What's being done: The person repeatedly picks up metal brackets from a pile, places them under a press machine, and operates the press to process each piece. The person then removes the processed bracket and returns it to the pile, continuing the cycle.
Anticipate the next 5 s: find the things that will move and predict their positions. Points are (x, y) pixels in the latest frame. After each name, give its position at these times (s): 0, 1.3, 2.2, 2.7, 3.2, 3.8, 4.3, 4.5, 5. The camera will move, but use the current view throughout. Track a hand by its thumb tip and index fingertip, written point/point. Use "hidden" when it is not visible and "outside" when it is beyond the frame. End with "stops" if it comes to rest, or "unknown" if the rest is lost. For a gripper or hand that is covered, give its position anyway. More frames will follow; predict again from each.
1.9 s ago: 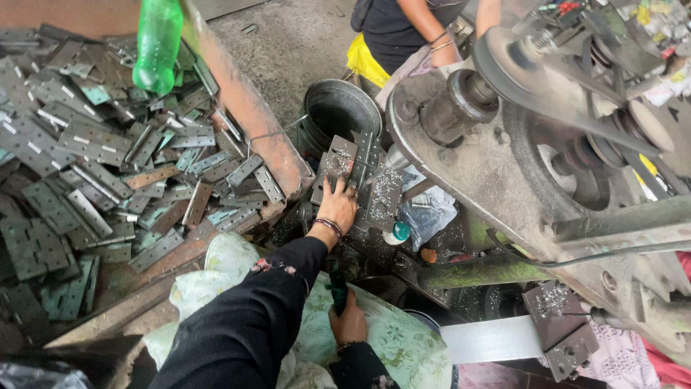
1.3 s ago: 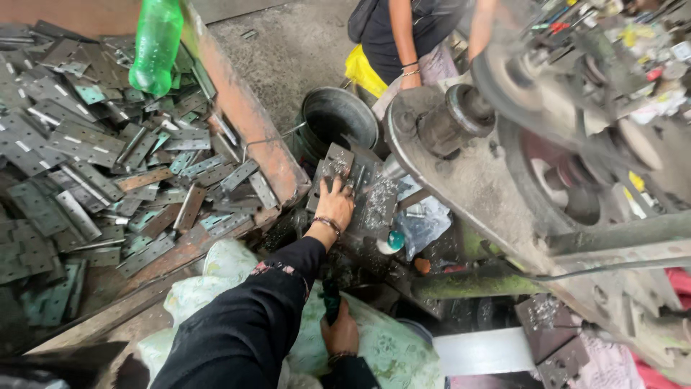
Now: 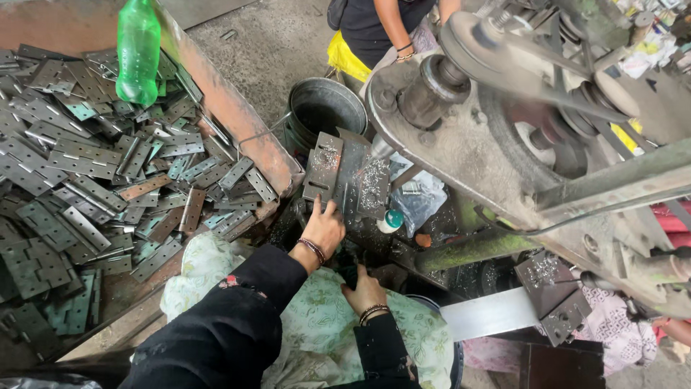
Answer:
green-gripped machine lever: (349, 270) hidden (339, 294) (332, 296) (336, 298) (336, 295) (361, 283) (361, 275) (361, 277)
dark steel hinge: hidden (339, 205) (342, 187) (343, 179) (342, 173) (348, 170) hidden hidden hidden
left hand: (335, 235)/(334, 228) (337, 230)/(335, 210) (339, 208)/(338, 198) (338, 193)/(334, 189) (341, 199)/(341, 179) (345, 199)/(344, 185) (307, 200)/(304, 191) (229, 231)/(230, 212) (212, 225)/(209, 212)
right hand: (342, 287)/(360, 265) (345, 246)/(351, 222) (333, 305)/(350, 282) (325, 313)/(345, 289) (332, 313)/(352, 290) (332, 313)/(349, 285) (355, 292)/(368, 272) stops

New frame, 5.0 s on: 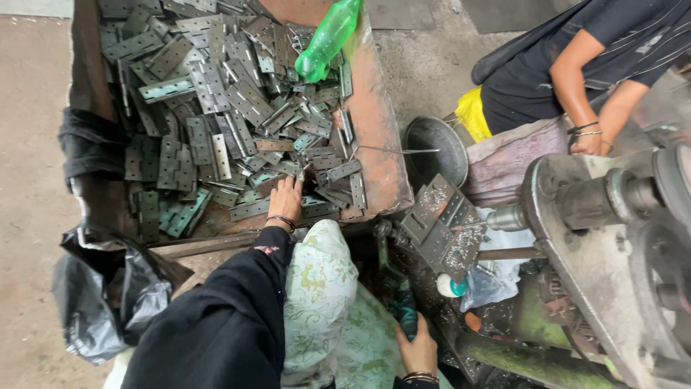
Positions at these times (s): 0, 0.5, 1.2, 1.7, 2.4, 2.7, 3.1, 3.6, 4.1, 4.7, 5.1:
green-gripped machine lever: (406, 313) (404, 315) (403, 315) (403, 314) hidden hidden hidden hidden (385, 317) (388, 314) (379, 319)
rust-tinted steel hinge: hidden hidden (301, 167) (283, 195) (487, 294) (492, 298) (470, 283) (485, 251) (477, 219) (478, 212) (479, 212)
left hand: (295, 194)/(299, 181) (293, 176)/(295, 165) (305, 183)/(298, 160) (293, 200)/(272, 187) (447, 291)/(447, 253) (451, 294)/(446, 261) (427, 272)/(430, 246) (437, 263)/(441, 242) (424, 248)/(420, 239) (430, 242)/(424, 235) (429, 243)/(428, 233)
right hand: (396, 325)/(419, 310) (395, 329)/(417, 315) (395, 329)/(417, 314) (395, 326)/(417, 310) (448, 306)/(451, 293) (453, 309)/(455, 301) (448, 297)/(441, 287) (431, 284)/(428, 275) (375, 330)/(401, 311) (376, 325)/(401, 311) (372, 329)/(395, 314)

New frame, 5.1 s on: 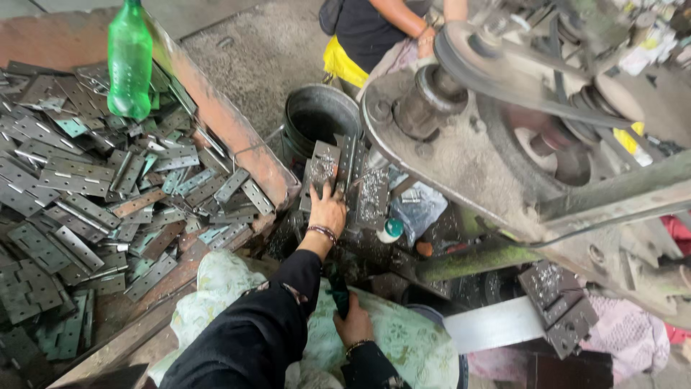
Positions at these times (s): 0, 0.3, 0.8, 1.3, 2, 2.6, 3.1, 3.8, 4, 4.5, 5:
green-gripped machine lever: (340, 298) (345, 298) (344, 289) (338, 296) (333, 301) (348, 285) (361, 265) (354, 277) (353, 281) (348, 290) (347, 295)
rust-tinted steel hinge: (349, 165) (351, 167) (349, 164) (350, 159) (352, 176) (344, 208) (343, 206) (347, 208) (346, 205) (349, 194) (350, 192)
left hand: (343, 209)/(340, 201) (344, 210)/(340, 202) (341, 204)/(338, 198) (345, 205)/(338, 199) (344, 199)/(339, 190) (335, 241)/(337, 225) (334, 210)/(334, 202) (341, 228)/(339, 215) (343, 230)/(340, 220) (346, 208)/(340, 203) (344, 222)/(341, 212)
right hand: (336, 310)/(353, 285) (338, 308)/(355, 286) (339, 309)/(355, 286) (333, 309)/(352, 288) (331, 315)/(348, 291) (343, 300)/(358, 282) (355, 264)/(373, 248) (353, 245)/(352, 217) (352, 264)/(360, 238) (344, 306)/(361, 276) (342, 308)/(360, 282)

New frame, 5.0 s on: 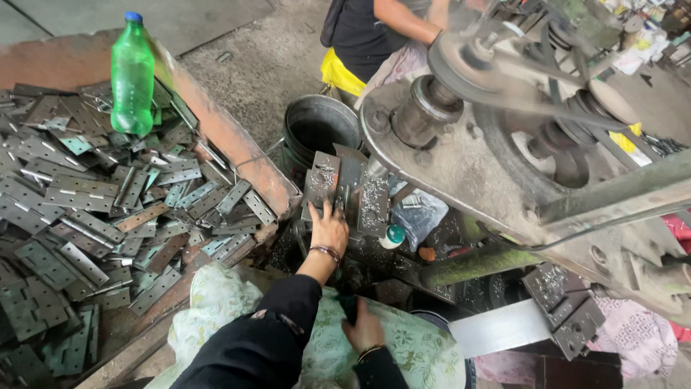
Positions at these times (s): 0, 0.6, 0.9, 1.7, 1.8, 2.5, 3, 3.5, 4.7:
green-gripped machine lever: (349, 306) (347, 309) (340, 313) (341, 309) (344, 305) (350, 304) (349, 310) (352, 304) (362, 298)
rust-tinted steel hinge: (345, 202) (344, 194) (345, 189) (342, 186) (344, 178) (345, 183) (343, 183) (347, 177) hidden
left hand: (340, 233)/(337, 223) (341, 215)/(337, 204) (342, 208)/(337, 201) (345, 217)/(340, 207) (346, 215)/(341, 201) (345, 214)/(340, 202) (341, 218)/(340, 204) (345, 205)/(341, 195) (336, 207)/(335, 191)
right hand: (345, 319)/(361, 292) (344, 320)/(360, 292) (338, 327)/(356, 302) (337, 323)/(353, 299) (339, 318)/(357, 293) (345, 317)/(361, 291) (343, 322)/(361, 295) (347, 320)/(363, 291) (355, 309)/(371, 283)

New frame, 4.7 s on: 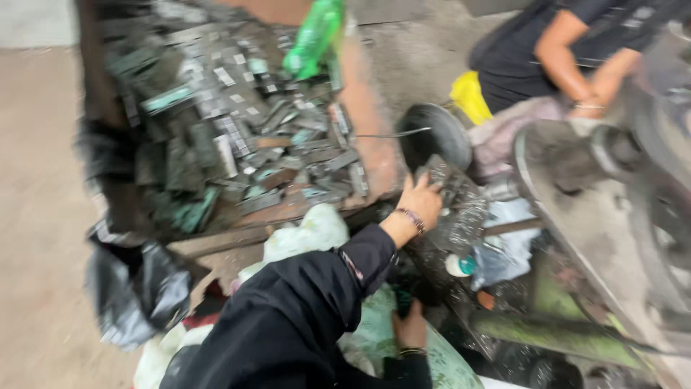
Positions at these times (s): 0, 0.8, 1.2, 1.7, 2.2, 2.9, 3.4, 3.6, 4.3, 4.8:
green-gripped machine lever: (403, 303) (413, 291) (408, 293) (399, 295) (400, 296) (399, 292) (403, 291) (400, 292) (394, 299) (383, 296)
shiny steel hinge: (226, 156) (225, 142) (225, 145) (275, 158) (501, 213) (484, 199) (473, 194) (473, 193) (483, 189) (475, 196)
left hand: (434, 210)/(438, 196) (243, 174)/(231, 150) (231, 175)/(220, 147) (256, 168)/(237, 142) (430, 241)/(451, 233) (419, 243)/(428, 225) (422, 238)/(424, 224) (421, 234)/(425, 222) (422, 229)/(425, 219) (428, 222)/(425, 215)
right hand: (392, 308)/(416, 294) (403, 304)/(423, 290) (399, 305)/(418, 292) (391, 305)/(412, 294) (391, 304)/(414, 290) (390, 303)/(412, 292) (393, 302)/(415, 291) (392, 304)/(414, 292) (386, 311)/(411, 295) (374, 311)/(397, 298)

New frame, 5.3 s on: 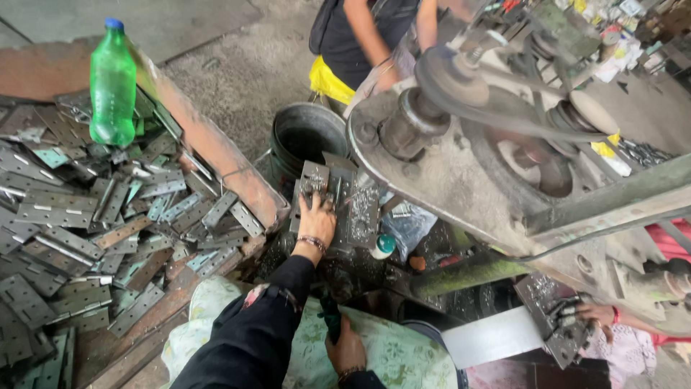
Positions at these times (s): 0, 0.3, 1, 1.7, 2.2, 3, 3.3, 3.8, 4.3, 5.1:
green-gripped machine lever: (331, 320) (325, 310) (335, 306) (325, 319) hidden hidden (344, 289) (331, 308) stops
shiny steel hinge: (338, 192) (329, 192) (336, 188) (313, 240) (334, 241) (331, 216) (335, 210) (332, 210) (336, 206) (339, 197)
left hand: (332, 215)/(329, 209) (321, 225)/(322, 212) (326, 216)/(329, 203) (305, 269)/(308, 254) (309, 240)/(309, 228) (330, 247)/(326, 223) (327, 234)/(322, 230) (328, 228)/(324, 222) (329, 228)/(329, 215) (335, 230)/(331, 219)
right hand: (330, 333)/(346, 309) (325, 329)/(337, 304) (330, 321)/(346, 297) (318, 337)/(335, 312) (343, 275)/(356, 262) (340, 259)/(339, 236) (341, 298)/(354, 272) (328, 326)/(344, 298) stops

